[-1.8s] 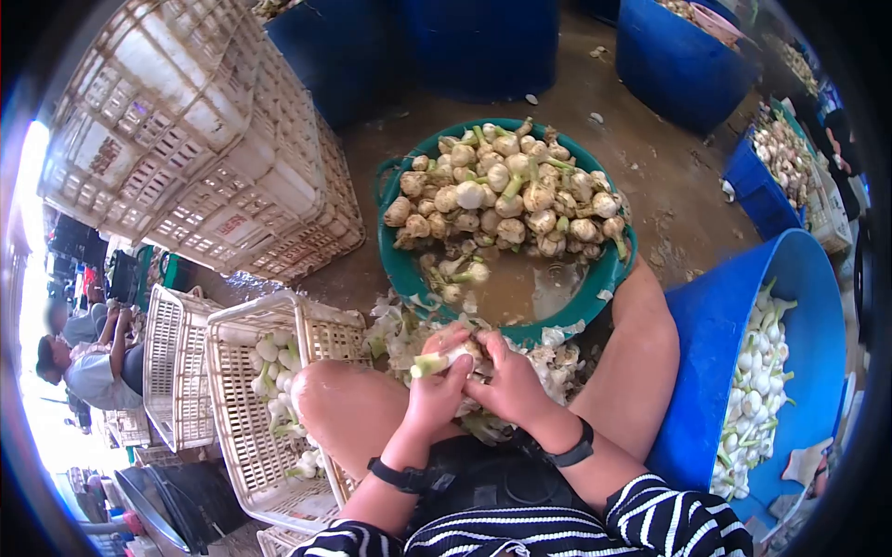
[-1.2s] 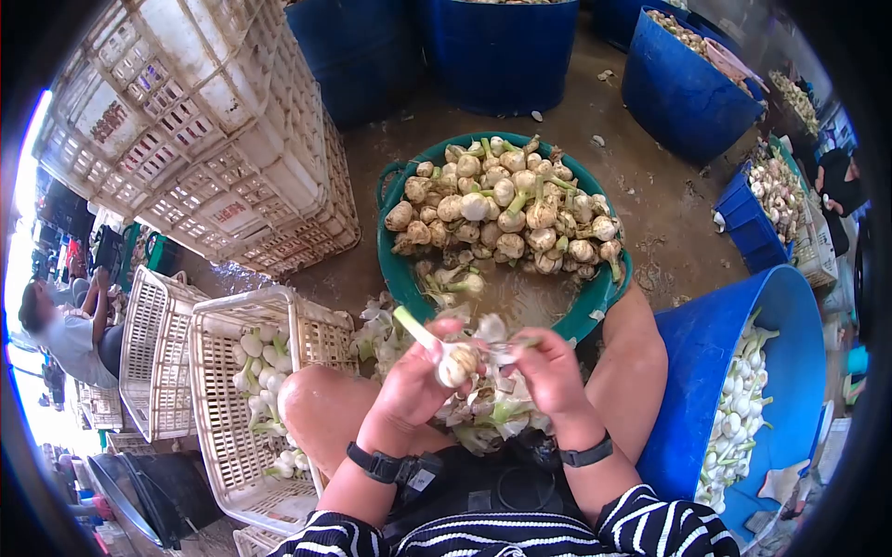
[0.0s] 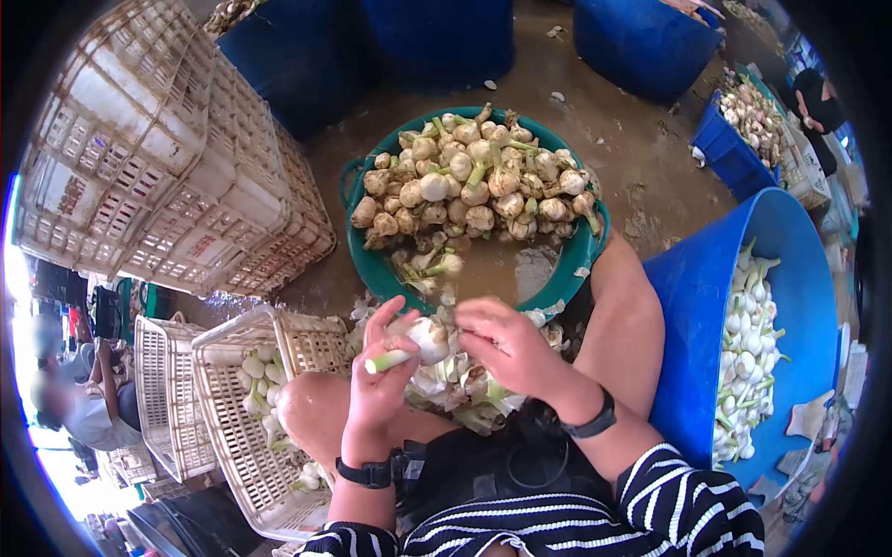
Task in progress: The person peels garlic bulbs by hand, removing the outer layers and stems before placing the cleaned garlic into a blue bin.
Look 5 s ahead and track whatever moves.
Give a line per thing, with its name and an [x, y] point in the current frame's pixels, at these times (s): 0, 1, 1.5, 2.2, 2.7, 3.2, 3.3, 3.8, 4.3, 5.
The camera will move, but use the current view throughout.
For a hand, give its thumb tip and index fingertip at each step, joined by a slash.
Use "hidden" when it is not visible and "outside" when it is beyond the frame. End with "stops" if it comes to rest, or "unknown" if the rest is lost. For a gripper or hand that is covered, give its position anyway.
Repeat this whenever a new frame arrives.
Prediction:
large garlic bulb with green stem: [429, 340] [422, 340] [439, 342] [435, 335] [413, 327] [417, 324] [432, 325] [427, 337] [444, 316] hidden
left hand: [419, 351]/[418, 347] [432, 369]/[435, 365] [446, 377]/[451, 369] [450, 366]/[455, 368] [399, 342]/[386, 335] [417, 351]/[411, 347] [444, 358]/[430, 349] [440, 391]/[433, 376] [480, 383]/[457, 349] [442, 342]/[453, 339]
right hand: [467, 335]/[459, 315] [447, 333]/[457, 334] [469, 331]/[475, 332] [467, 332]/[474, 331] [476, 338]/[470, 331] [452, 339]/[447, 334] [450, 336]/[443, 319] [461, 316]/[463, 326] [456, 339]/[444, 337] [475, 384]/[484, 385]

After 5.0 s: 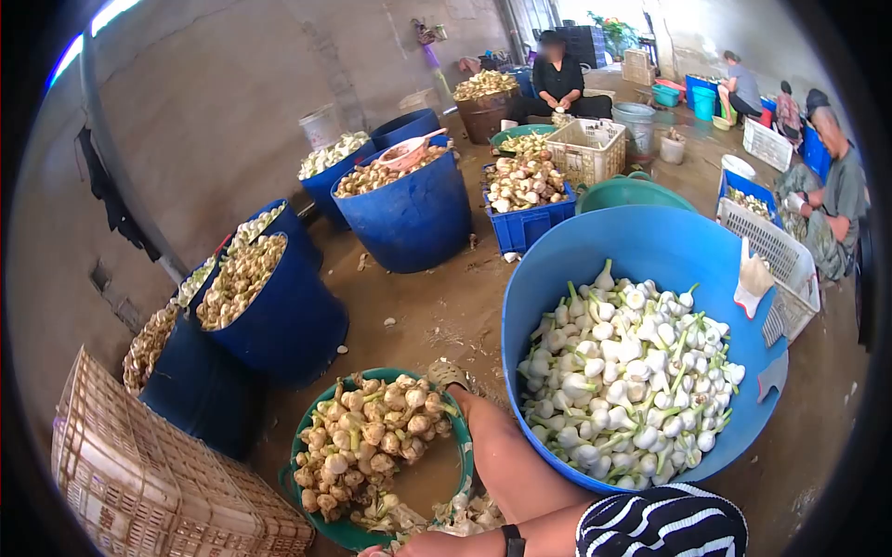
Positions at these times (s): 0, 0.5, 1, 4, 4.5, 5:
large garlic bulb with green stem: hidden hidden [364, 550] outside [352, 535] outside

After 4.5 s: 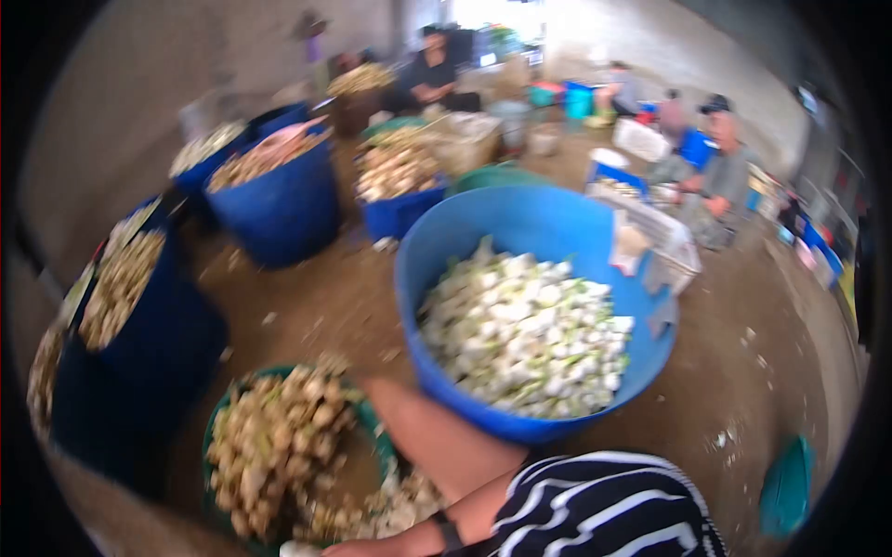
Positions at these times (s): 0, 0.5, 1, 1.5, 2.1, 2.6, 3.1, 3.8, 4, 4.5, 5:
large garlic bulb with green stem: [300, 550] outside outside stops
garlic bulb with thin green stem: hidden hidden hidden [310, 514] outside [315, 553] [330, 541] outside outside outside outside
left hand: outside outside outside outside/[284, 555] outside/[280, 556] [301, 555]/[294, 543] [329, 554]/[310, 535] outside outside/[283, 556] outside outside
right hand: outside [338, 538]/[340, 531] [317, 515]/[317, 507] [307, 501]/[292, 497] [286, 553]/[277, 552] [312, 547]/[320, 551] [320, 529]/[323, 535] [325, 535]/[318, 530] [312, 556]/[304, 550] [316, 502]/[315, 496] outside

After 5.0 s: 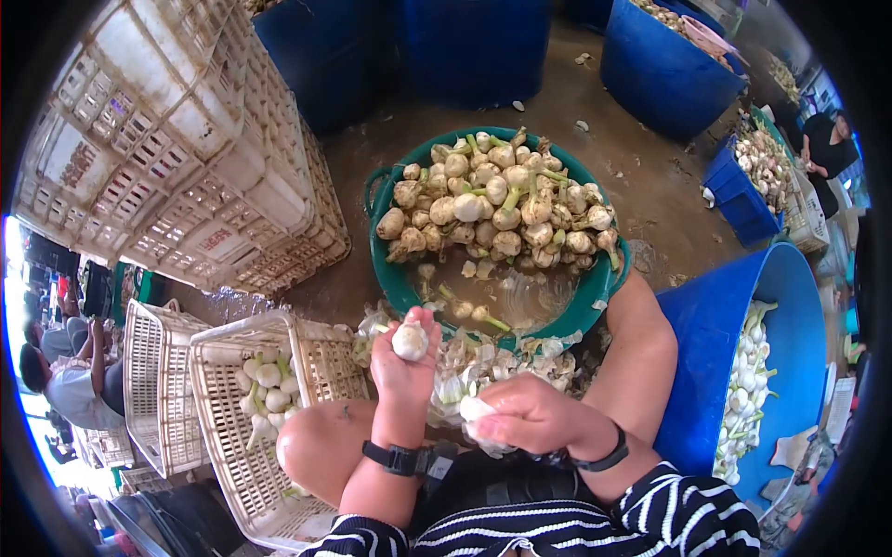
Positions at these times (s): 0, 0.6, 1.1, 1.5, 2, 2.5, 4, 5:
garlic bulb with thin green stem: [410, 341] [421, 337] [814, 352] hidden hidden hidden hidden hidden
garlic bulb with long green stem: [481, 315] [481, 315] [484, 311] [436, 332] [458, 346] [485, 345] [469, 344] [463, 335]
left hand: [395, 327]/[401, 322] [394, 320]/[411, 306] [413, 307]/[425, 300] [415, 302]/[434, 313] [450, 325]/[457, 328] [474, 352]/[491, 328] [459, 338]/[455, 324] [419, 318]/[434, 321]
right hand: [475, 423]/[478, 412] [480, 344]/[463, 348] [483, 301]/[492, 306] [447, 338]/[460, 346] [466, 345]/[466, 344] [489, 324]/[482, 333] [480, 337]/[482, 329] [496, 336]/[478, 328]

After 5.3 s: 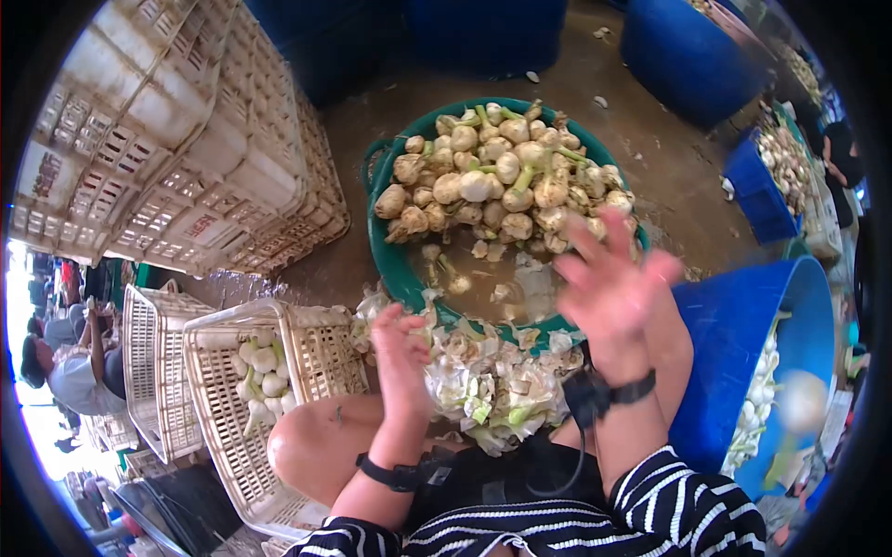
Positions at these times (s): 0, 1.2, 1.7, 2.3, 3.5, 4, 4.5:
small garlic bulb with green stem: [460, 284] [476, 333] [473, 324] [441, 331] hidden hidden hidden
small garlic bulb with green stem: [431, 252] [431, 252] [431, 252] [431, 252] [416, 306] hidden hidden
left hand: [380, 322]/[406, 305] [472, 332]/[469, 308] [449, 337]/[454, 320] [397, 311]/[416, 317] [404, 313]/[416, 300] [464, 330]/[473, 342] unknown
right hand: [553, 245]/[515, 226] [484, 338]/[483, 339] [498, 348]/[488, 355] [458, 366]/[473, 367] [438, 323]/[446, 324] [455, 364]/[470, 378] unknown

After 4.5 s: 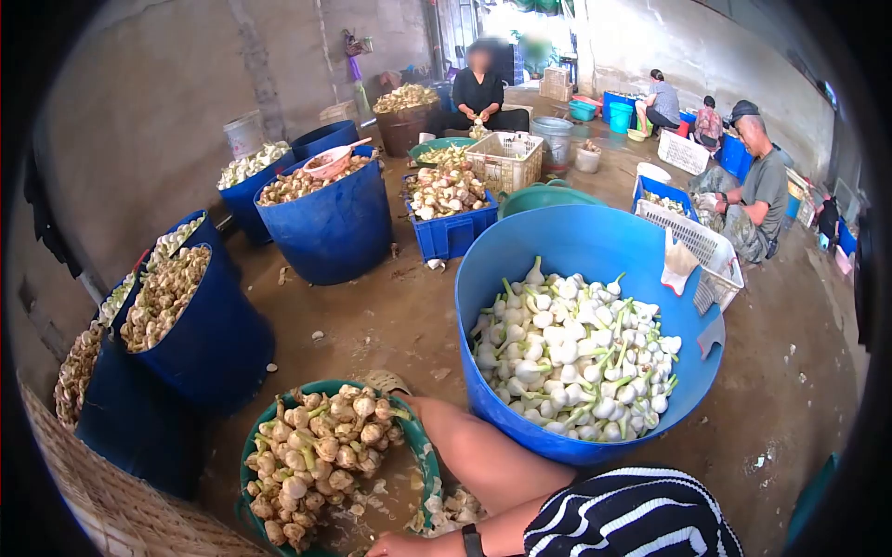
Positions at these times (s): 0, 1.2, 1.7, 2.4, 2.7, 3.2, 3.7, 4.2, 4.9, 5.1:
garlic bulb with thick green stem: hidden hidden hidden [389, 490] outside outside outside [352, 553] outside outside

